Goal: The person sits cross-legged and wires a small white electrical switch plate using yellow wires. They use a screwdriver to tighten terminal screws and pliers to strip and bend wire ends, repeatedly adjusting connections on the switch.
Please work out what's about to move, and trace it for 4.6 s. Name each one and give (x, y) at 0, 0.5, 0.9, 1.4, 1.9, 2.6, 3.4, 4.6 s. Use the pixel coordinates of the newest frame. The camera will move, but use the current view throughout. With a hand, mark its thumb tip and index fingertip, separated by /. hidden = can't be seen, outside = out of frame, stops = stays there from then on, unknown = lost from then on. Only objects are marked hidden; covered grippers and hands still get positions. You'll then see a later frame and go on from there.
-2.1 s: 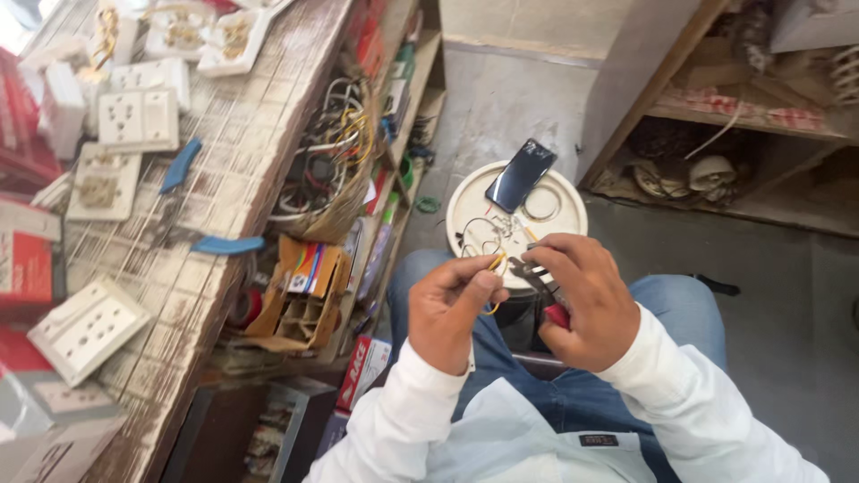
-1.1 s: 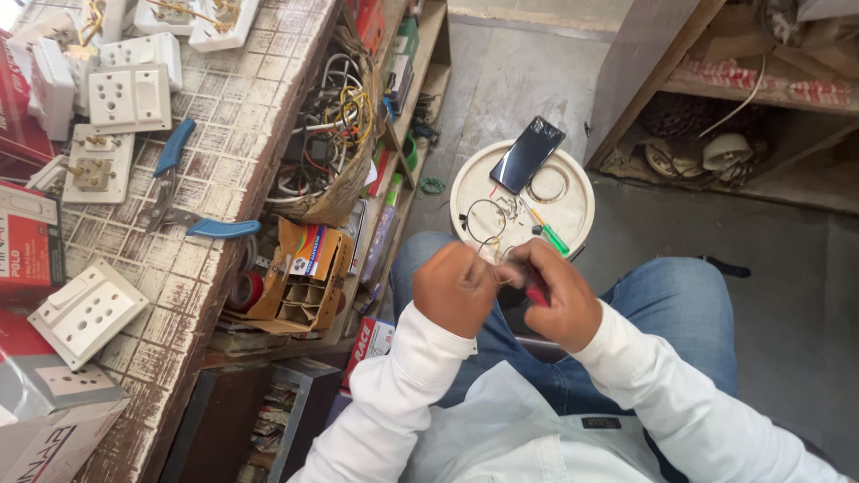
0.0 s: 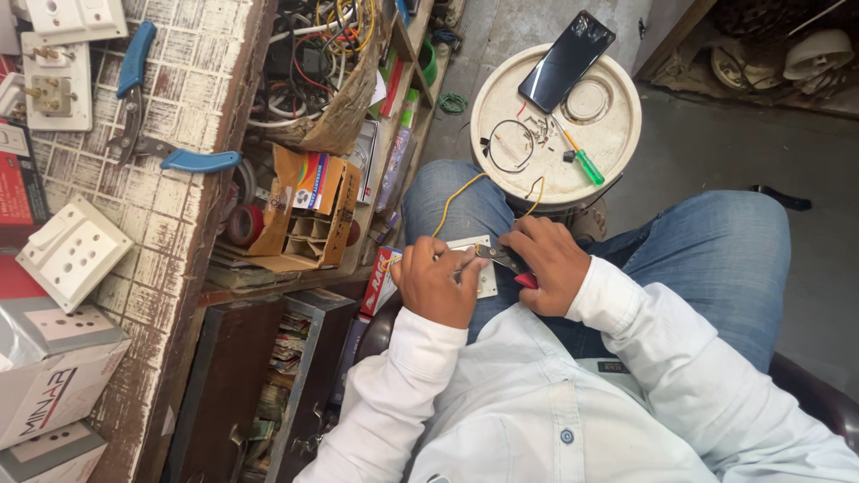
red-handled pliers: (511, 266) (512, 261) (511, 258) (507, 257) (508, 263) (542, 166) (546, 180) (546, 180)
white switch plate: (471, 267) (463, 240) (466, 243) (465, 245) (469, 244) (470, 250) (452, 265) (491, 297)
yellow wire: (463, 189) (463, 189) (463, 189) (463, 189) (463, 189) (463, 189) (449, 198) (548, 196)
left hand: (484, 262)/(473, 254) (474, 256)/(476, 242) (476, 252)/(473, 243) (479, 250)/(472, 244) (477, 246)/(473, 243) (441, 233)/(430, 213) (421, 243)/(431, 213) (535, 213)/(501, 156)
right hand: (529, 294)/(503, 240) (524, 288)/(506, 234) (518, 286)/(504, 234) (519, 281)/(508, 242) (511, 294)/(497, 259) (538, 191)/(551, 160) (490, 261)/(484, 247) (569, 241)/(551, 215)

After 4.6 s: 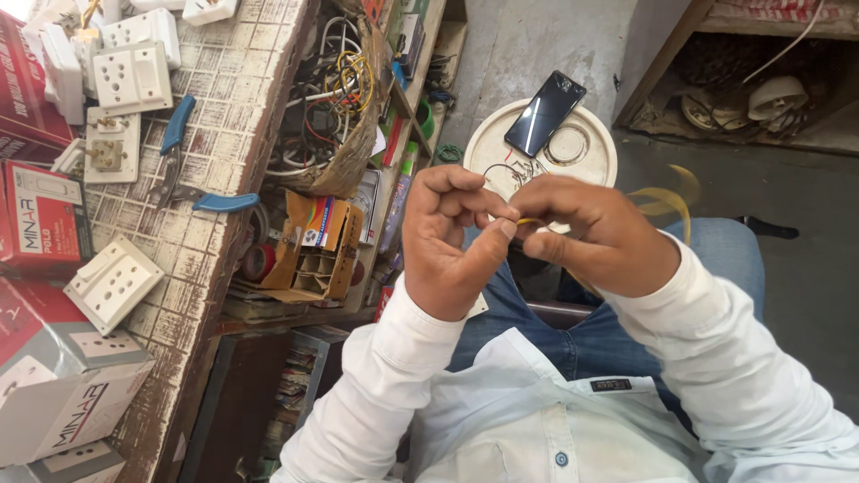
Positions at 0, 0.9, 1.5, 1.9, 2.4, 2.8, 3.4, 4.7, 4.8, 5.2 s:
white switch plate: (472, 303) (454, 275) (455, 292) (456, 293) (457, 292) (458, 291) (456, 290) (462, 286) (465, 284) (445, 253)
yellow wire: (529, 221) (549, 251) (541, 288) (542, 286) (543, 283) (543, 282) (538, 282) (526, 299) (529, 298) (507, 268)
left hand: (505, 228)/(472, 182) (454, 288)/(443, 272) (441, 314)/(441, 302) (445, 317)/(439, 300) (452, 317)/(439, 306) (452, 318)/(442, 307) (444, 315)/(446, 304) (452, 311)/(444, 296) (456, 316)/(440, 292) (451, 287)/(435, 270)
right hand: (535, 250)/(519, 230) (478, 301)/(484, 292) (467, 323)/(471, 317) (467, 322)/(470, 316) (469, 317)/(473, 312) (469, 321)/(471, 313) (467, 319)/(467, 311) (538, 230)/(539, 227) (571, 193)/(577, 187) (574, 197)/(572, 182)

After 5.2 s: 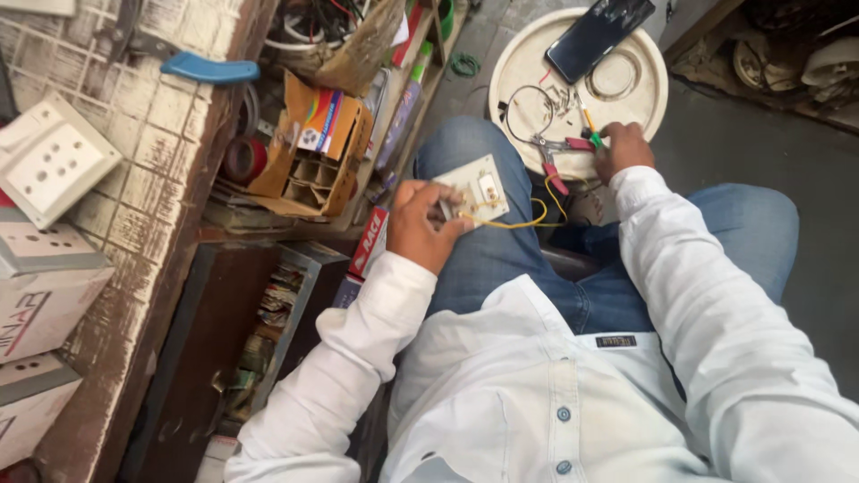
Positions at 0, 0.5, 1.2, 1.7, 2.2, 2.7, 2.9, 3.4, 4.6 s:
white switch plate: (471, 193) (459, 181) (453, 181) (451, 183) (455, 182) (455, 187) (452, 190) (468, 200) (474, 258)
green-handled screwdriver: (592, 131) (595, 152) (472, 234) (462, 240) (459, 242) (606, 154) (619, 144) stops
yellow wire: (529, 221) (506, 221) (503, 221) (496, 218) (520, 211) (513, 215) (508, 219) (528, 219) (486, 211)
left hand: (469, 233)/(455, 210) (460, 211)/(460, 191) (462, 211)/(458, 196) (460, 210)/(460, 196) (463, 216)/(465, 198) (461, 222)/(450, 202) (468, 228)/(446, 211) (481, 242)/(468, 210) (472, 193)/(486, 196)
right hand: (601, 155)/(604, 137) (620, 163)/(610, 155) (537, 231)/(531, 213) (534, 243)/(547, 228) (533, 233)/(551, 227) (612, 153)/(624, 145) (586, 152)/(584, 147) (558, 208)/(555, 211) (495, 265)/(500, 244)

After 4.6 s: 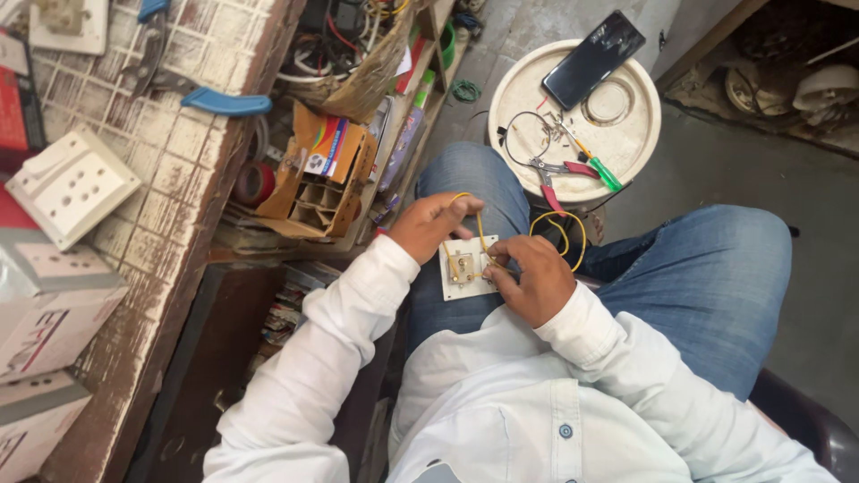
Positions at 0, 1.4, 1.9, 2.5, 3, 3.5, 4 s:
red-handled pliers: (556, 177) (556, 177) (556, 177) (547, 185) (576, 156) (537, 253) (545, 269)
white switch plate: (468, 267) (462, 276) (478, 278) (471, 287) stops
yellow wire: (479, 221) (439, 240) (454, 226) (524, 226) (494, 198) (504, 204) (508, 226)
left hand: (465, 204)/(479, 207) (408, 229)/(419, 201) (475, 256)/(432, 215) (500, 243)/(498, 239) (481, 217)/(479, 212) (491, 216)/(488, 213) (504, 241)/(498, 244)
right hand: (489, 273)/(493, 253) (486, 277)/(482, 268) (498, 269)/(500, 265) (551, 194)/(556, 155) (561, 179)/(580, 135) (549, 280)/(515, 218) (569, 300)/(536, 275)

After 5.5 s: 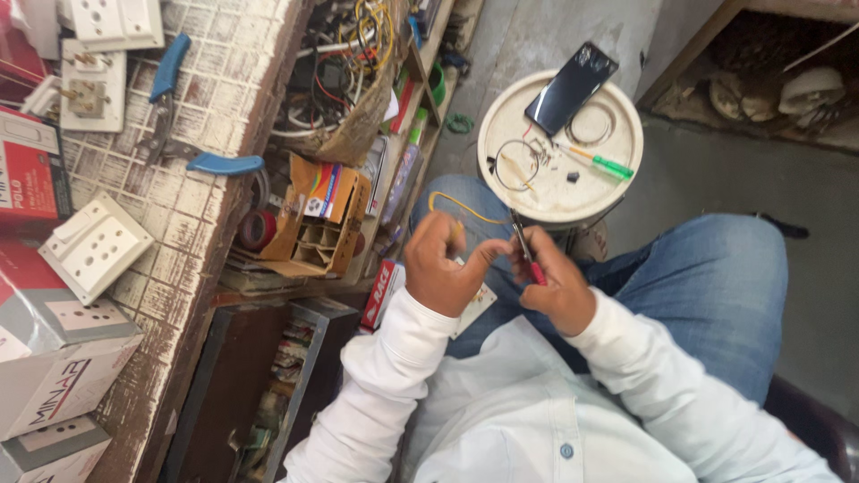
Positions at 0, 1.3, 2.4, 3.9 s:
yellow wire: (458, 233) (410, 296) (522, 163) (463, 239)
yellow wire: (463, 205) (427, 216) (510, 159) (386, 242)
left hand: (502, 235)/(454, 241) (391, 220)/(381, 177) (520, 240)/(523, 233) (462, 314)/(453, 271)
right hand: (523, 290)/(506, 244) (447, 242)/(442, 242) (518, 279)/(544, 263) (460, 245)/(456, 250)

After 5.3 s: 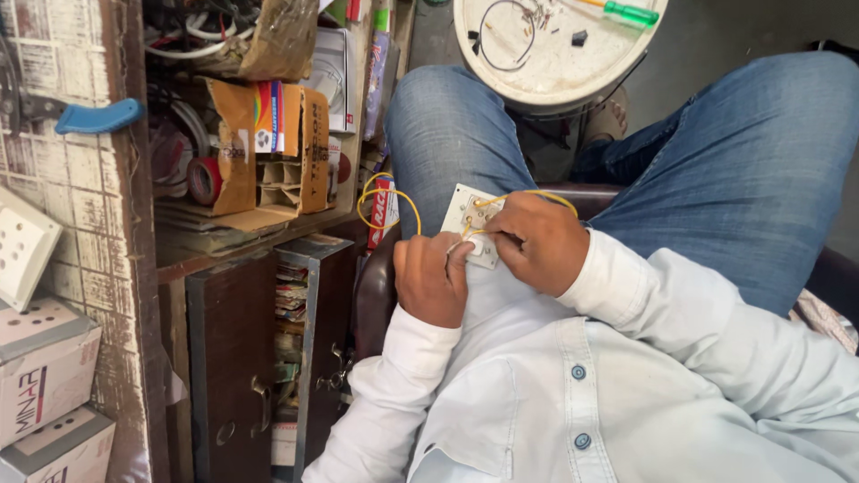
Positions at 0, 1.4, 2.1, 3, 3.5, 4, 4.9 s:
yellow wire: (544, 195) (534, 183) (527, 184) (519, 186) (496, 200) (535, 222) (542, 200)
yellow wire: (384, 197) (399, 187) (395, 189) (395, 192) (402, 187) (401, 167) (397, 181)
left hand: (467, 244)/(460, 236) (479, 259)/(476, 245) (485, 266)/(469, 244) (471, 265)/(475, 255) (471, 258)/(470, 248) (469, 240)/(464, 218) (476, 238)/(465, 215)
right hand: (500, 239)/(492, 231) (502, 248)/(488, 235) (512, 252)/(487, 236) (502, 253)/(491, 247) (512, 231)/(512, 221) (575, 106)/(569, 104) (571, 166)/(569, 167)

